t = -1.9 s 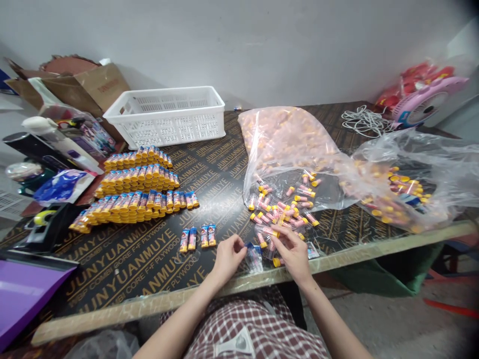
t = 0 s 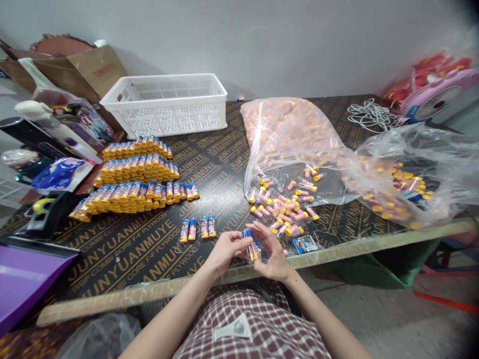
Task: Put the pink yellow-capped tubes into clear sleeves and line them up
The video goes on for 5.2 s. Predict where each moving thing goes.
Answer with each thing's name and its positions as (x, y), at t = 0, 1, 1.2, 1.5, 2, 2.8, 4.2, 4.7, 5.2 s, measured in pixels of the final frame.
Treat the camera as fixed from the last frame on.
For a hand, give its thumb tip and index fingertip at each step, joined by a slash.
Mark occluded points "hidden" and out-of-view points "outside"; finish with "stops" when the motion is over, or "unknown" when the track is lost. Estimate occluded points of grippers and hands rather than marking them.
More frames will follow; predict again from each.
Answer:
pink yellow-capped tube: (252, 248) (177, 232) stops
pink yellow-capped tube: hidden hidden hidden hidden (272, 226) (252, 232) (247, 246) (217, 236) (175, 233)
clear sleeve with blue top: (250, 243) (177, 230) stops
clear sleeve with blue top: hidden hidden hidden (251, 245) (248, 237) (240, 225) (245, 242) (216, 232) (175, 230)
left hand: (254, 239)/(254, 241) (184, 218)/(177, 227) (223, 227)/(219, 231) (246, 242)/(243, 243) (244, 236)/(239, 235) (232, 216)/(231, 221) (249, 237)/(250, 243) (216, 228)/(217, 233) (180, 229)/(174, 233)
right hand: (257, 259)/(255, 225) (267, 231)/(264, 223) (260, 233)/(257, 222) (262, 230)/(256, 216) (271, 229)/(268, 225) (261, 244)/(255, 233) (252, 256)/(249, 222) (225, 249)/(225, 213) (210, 227)/(209, 213)

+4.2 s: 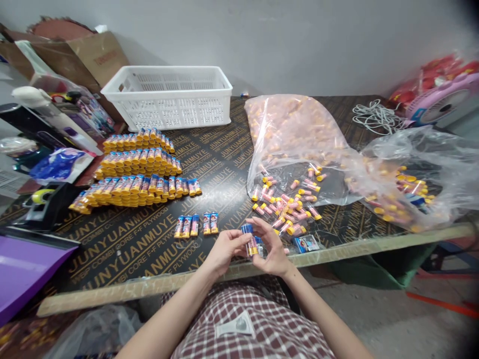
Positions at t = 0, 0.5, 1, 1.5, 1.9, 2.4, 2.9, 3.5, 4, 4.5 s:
pink yellow-capped tube: (251, 244) (221, 233) (177, 228) stops
pink yellow-capped tube: hidden hidden hidden hidden (267, 210) (271, 223) stops
clear sleeve with blue top: (249, 239) (220, 229) (177, 225) stops
clear sleeve with blue top: hidden hidden hidden hidden hidden hidden hidden (238, 217) (249, 246) (236, 215)
left hand: (253, 235)/(254, 241) (220, 225)/(220, 230) (182, 224)/(175, 228) (212, 224)/(213, 225) (248, 240)/(246, 240) (246, 239)/(247, 241) (246, 242)/(249, 245) (234, 214)/(234, 218) (245, 239)/(245, 240) (235, 213)/(234, 214)
right hand: (256, 254)/(254, 220) (228, 246)/(229, 211) (213, 224)/(211, 210) (255, 210)/(256, 208) (262, 212)/(261, 209) (270, 225)/(268, 219) (265, 226)/(263, 220) (272, 233)/(271, 225) stops

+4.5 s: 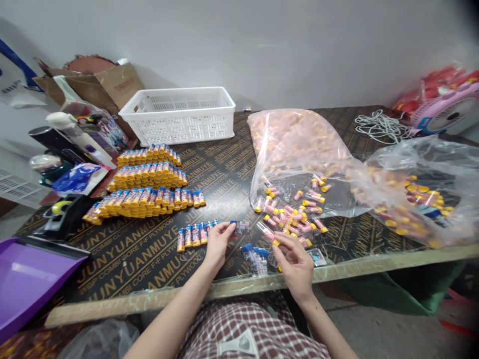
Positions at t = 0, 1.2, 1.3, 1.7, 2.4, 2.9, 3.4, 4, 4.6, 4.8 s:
pink yellow-capped tube: (269, 235) (248, 258) (250, 260) (250, 260) (211, 242) (174, 242) stops
pink yellow-capped tube: hidden hidden hidden hidden hidden hidden hidden (273, 232) (252, 244) (249, 246)
clear sleeve with blue top: (239, 227) (247, 251) (249, 254) (248, 255) (210, 239) (174, 240) stops
clear sleeve with blue top: hidden hidden hidden hidden hidden hidden (254, 258) (240, 230) (240, 235) (243, 238)
left hand: (237, 224)/(236, 226) (249, 240)/(249, 244) (253, 245)/(253, 248) (254, 248)/(254, 250) (218, 232)/(212, 231) (182, 225)/(172, 230) (249, 253)/(245, 252) (239, 229)/(235, 230) (232, 224)/(234, 231) (240, 231)/(238, 226)
right hand: (276, 248)/(274, 239) (258, 267)/(252, 237) (258, 270)/(250, 236) (257, 273)/(252, 237) (253, 262)/(259, 225) (282, 235)/(278, 227) (280, 233)/(275, 234) (274, 238)/(272, 229) (261, 255)/(254, 243) (261, 256)/(251, 243)

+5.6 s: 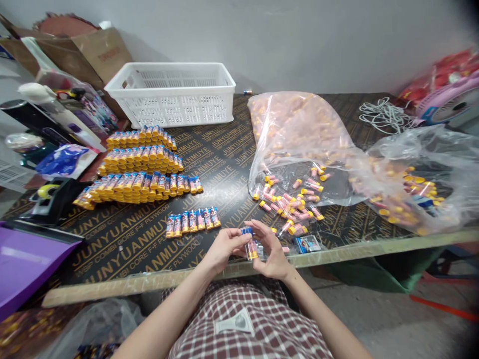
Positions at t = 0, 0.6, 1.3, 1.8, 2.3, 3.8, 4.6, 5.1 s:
pink yellow-capped tube: (250, 246) (250, 246) (162, 227) stops
pink yellow-capped tube: hidden hidden hidden hidden (284, 225) (251, 228) (252, 244) (251, 244)
clear sleeve with blue top: (249, 242) (248, 241) (162, 225) stops
clear sleeve with blue top: hidden hidden hidden hidden (253, 243) (242, 220) (250, 239) (250, 239)
left hand: (253, 236)/(251, 241) (252, 236)/(249, 242) (168, 219)/(160, 227) (207, 214)/(207, 216) (249, 237)/(247, 241) (236, 211)/(235, 214) (255, 238)/(254, 236) (254, 238)/(251, 238)
right hand: (256, 258)/(254, 223) (251, 257)/(252, 222) (288, 234)/(279, 228) (275, 219)/(273, 212) (276, 224)/(279, 221) (262, 241)/(256, 232) (257, 255)/(254, 221) (256, 256)/(256, 221)

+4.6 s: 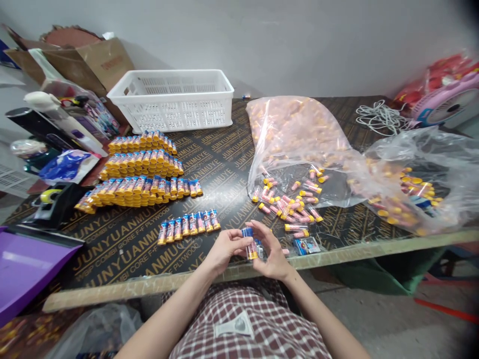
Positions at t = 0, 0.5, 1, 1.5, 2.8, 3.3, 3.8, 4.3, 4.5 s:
pink yellow-capped tube: (251, 246) (250, 246) (192, 228) (155, 235) stops
pink yellow-capped tube: hidden hidden hidden hidden (269, 234) (275, 226) (271, 223) (265, 227) (259, 226)
clear sleeve with blue top: (249, 241) (249, 241) (191, 225) (156, 232) stops
clear sleeve with blue top: hidden hidden hidden hidden hidden (252, 246) (253, 235) (238, 216) (240, 217)
left hand: (254, 240)/(253, 238) (253, 240)/(250, 240) (199, 222)/(191, 222) (161, 224)/(156, 234) (249, 239)/(245, 236) (248, 239)/(245, 241) (247, 235)/(244, 234) (233, 212)/(231, 218) (233, 212)/(232, 219)
right hand: (256, 257)/(253, 223) (255, 258)/(255, 223) (260, 242)/(268, 211) (264, 232)/(263, 214) (265, 233)/(267, 221) (274, 227)/(272, 220) (275, 230)/(273, 223) (271, 239)/(269, 227) (267, 240)/(263, 228)

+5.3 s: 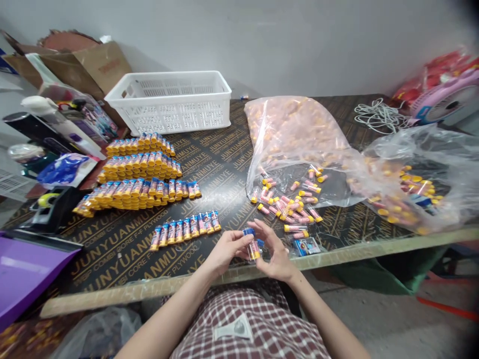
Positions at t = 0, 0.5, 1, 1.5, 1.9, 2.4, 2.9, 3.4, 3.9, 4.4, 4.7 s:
pink yellow-capped tube: (253, 247) (253, 247) (228, 216) (230, 220) stops
pink yellow-capped tube: hidden hidden hidden hidden (284, 223) (276, 226) (269, 225) (254, 231) (255, 245) (256, 248) (244, 243)
clear sleeve with blue top: (251, 242) (251, 242) (228, 214) (230, 218) stops
clear sleeve with blue top: hidden hidden hidden hidden hidden (254, 249) (242, 218) (242, 223) (253, 238) (253, 242) (243, 238)
left hand: (255, 237)/(256, 244) (256, 238)/(256, 244) (230, 215)/(225, 208) (252, 237)/(246, 234) (250, 241)/(248, 243) (251, 242)/(251, 244) (237, 214)/(235, 218) (232, 212)/(234, 219) (256, 234)/(253, 239) (258, 238)/(256, 240) (247, 233)/(245, 237)
right hand: (259, 257)/(256, 222) (257, 258)/(257, 223) (263, 214)/(261, 203) (265, 215)/(259, 200) (279, 226)/(276, 216) (276, 230)/(274, 223) (274, 236)/(272, 225) (264, 243)/(257, 232) (260, 251)/(261, 219) (260, 258)/(259, 223) (249, 253)/(253, 216)

